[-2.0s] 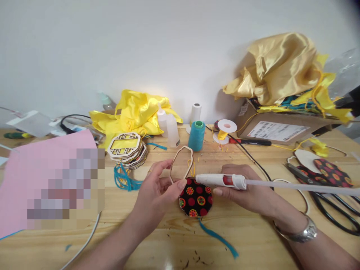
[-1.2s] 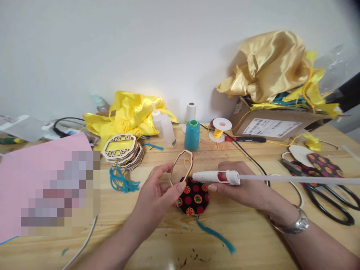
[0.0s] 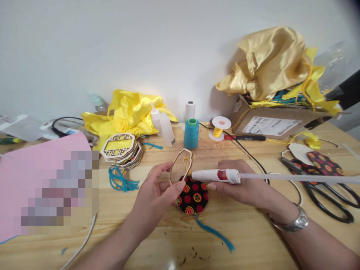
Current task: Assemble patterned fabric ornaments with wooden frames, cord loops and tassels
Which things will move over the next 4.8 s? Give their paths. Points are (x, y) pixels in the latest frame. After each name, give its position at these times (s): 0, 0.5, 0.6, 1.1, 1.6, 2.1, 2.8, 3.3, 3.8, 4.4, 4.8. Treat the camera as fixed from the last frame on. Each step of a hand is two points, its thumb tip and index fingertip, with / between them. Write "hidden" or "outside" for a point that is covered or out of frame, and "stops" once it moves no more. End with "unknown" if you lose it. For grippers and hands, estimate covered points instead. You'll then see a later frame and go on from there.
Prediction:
white hot glue gun: (218, 176) (218, 175) (219, 176) (226, 173) (241, 173) (235, 177) (238, 182) (243, 178) (227, 195) (226, 195) (231, 192)
right hand: (207, 185)/(226, 188) (208, 184)/(225, 187) (208, 184)/(227, 187) (217, 181)/(236, 186) (235, 186)/(248, 187) (229, 189)/(248, 188) (232, 197)/(250, 195) (236, 189)/(251, 189) (220, 213)/(239, 205) (219, 212)/(239, 205) (228, 208)/(244, 204)

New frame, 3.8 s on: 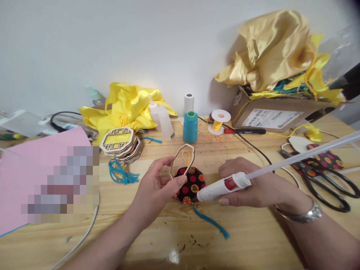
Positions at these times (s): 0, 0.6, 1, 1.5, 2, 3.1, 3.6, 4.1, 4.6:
white hot glue gun: (224, 186) (223, 186) (229, 183) (217, 179) (206, 182) (206, 182) (207, 191) (209, 190) (210, 191)
scalloped wooden outline frame: (182, 163) (183, 164) (183, 163) (167, 151) (171, 155) (173, 157) stops
left hand: (188, 174)/(176, 161) (188, 174)/(176, 160) (188, 174)/(176, 161) (169, 160)/(163, 153) (174, 161)/(167, 155) (176, 162)/(168, 157) stops
right hand: (218, 203)/(236, 195) (216, 201)/(236, 195) (225, 198)/(241, 194) (205, 195)/(223, 192) (193, 194)/(208, 192) (195, 194)/(209, 193) (196, 205)/(211, 199) (199, 204)/(214, 199) (201, 205)/(216, 201)

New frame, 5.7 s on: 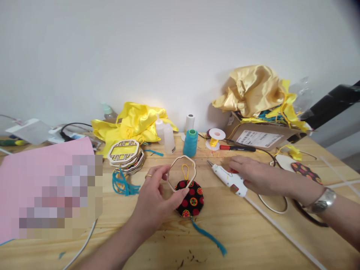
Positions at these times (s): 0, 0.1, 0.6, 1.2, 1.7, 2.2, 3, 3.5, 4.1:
scalloped wooden outline frame: (182, 175) (184, 177) (189, 197) (193, 198) (192, 195) (191, 197) stops
left hand: (185, 186)/(174, 168) (187, 189)/(175, 167) (187, 213)/(180, 178) (189, 217)/(185, 180) (184, 211)/(185, 179) (184, 213)/(187, 181) stops
right hand: (239, 177)/(227, 174) (244, 170)/(228, 168) (204, 214)/(196, 170) (204, 218)/(194, 182) (201, 217)/(196, 180) (201, 208)/(193, 185) stops

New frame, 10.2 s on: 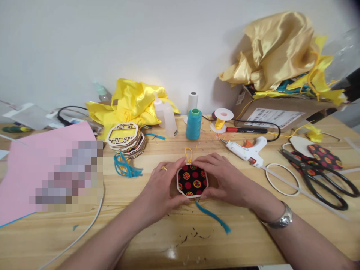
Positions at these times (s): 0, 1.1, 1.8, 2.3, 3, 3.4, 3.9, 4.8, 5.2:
left hand: (190, 196)/(185, 159) (179, 174)/(176, 159) (179, 171)/(177, 175) (171, 166)/(170, 174) (175, 168)/(176, 175) (154, 153)/(153, 167) (181, 176)/(183, 176) (166, 163)/(165, 156) (188, 189)/(186, 160)
right hand: (199, 194)/(190, 167) (196, 197)/(186, 167) (195, 197)/(185, 167) (195, 197)/(186, 168) (195, 197)/(185, 168) (195, 198)/(185, 168) (194, 197)/(184, 168) (195, 199)/(185, 168) (199, 192)/(192, 156)

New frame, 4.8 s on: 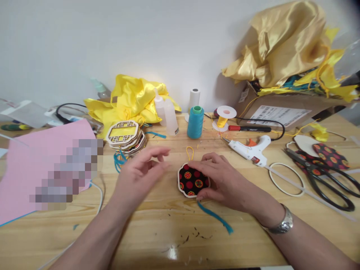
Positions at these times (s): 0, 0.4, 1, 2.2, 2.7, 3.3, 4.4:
scalloped wooden outline frame: (193, 180) (194, 177) (194, 177) (194, 178) (193, 180) (201, 171) (198, 177)
black patterned ornament with yellow loop and teal tassel: (193, 180) (194, 177) (194, 177) (194, 178) (193, 180) (201, 171) (198, 177)
left hand: (167, 162)/(166, 155) (189, 188)/(187, 158) (190, 191)/(188, 159) (194, 202)/(185, 157) (197, 200)/(186, 158) (199, 187)/(190, 146) (188, 170)/(197, 158)
right hand: (197, 199)/(187, 168) (202, 192)/(194, 155) (204, 187)/(195, 162) (207, 188)/(201, 156) (205, 186)/(199, 156) (203, 149)/(196, 159) (203, 159)/(194, 167)

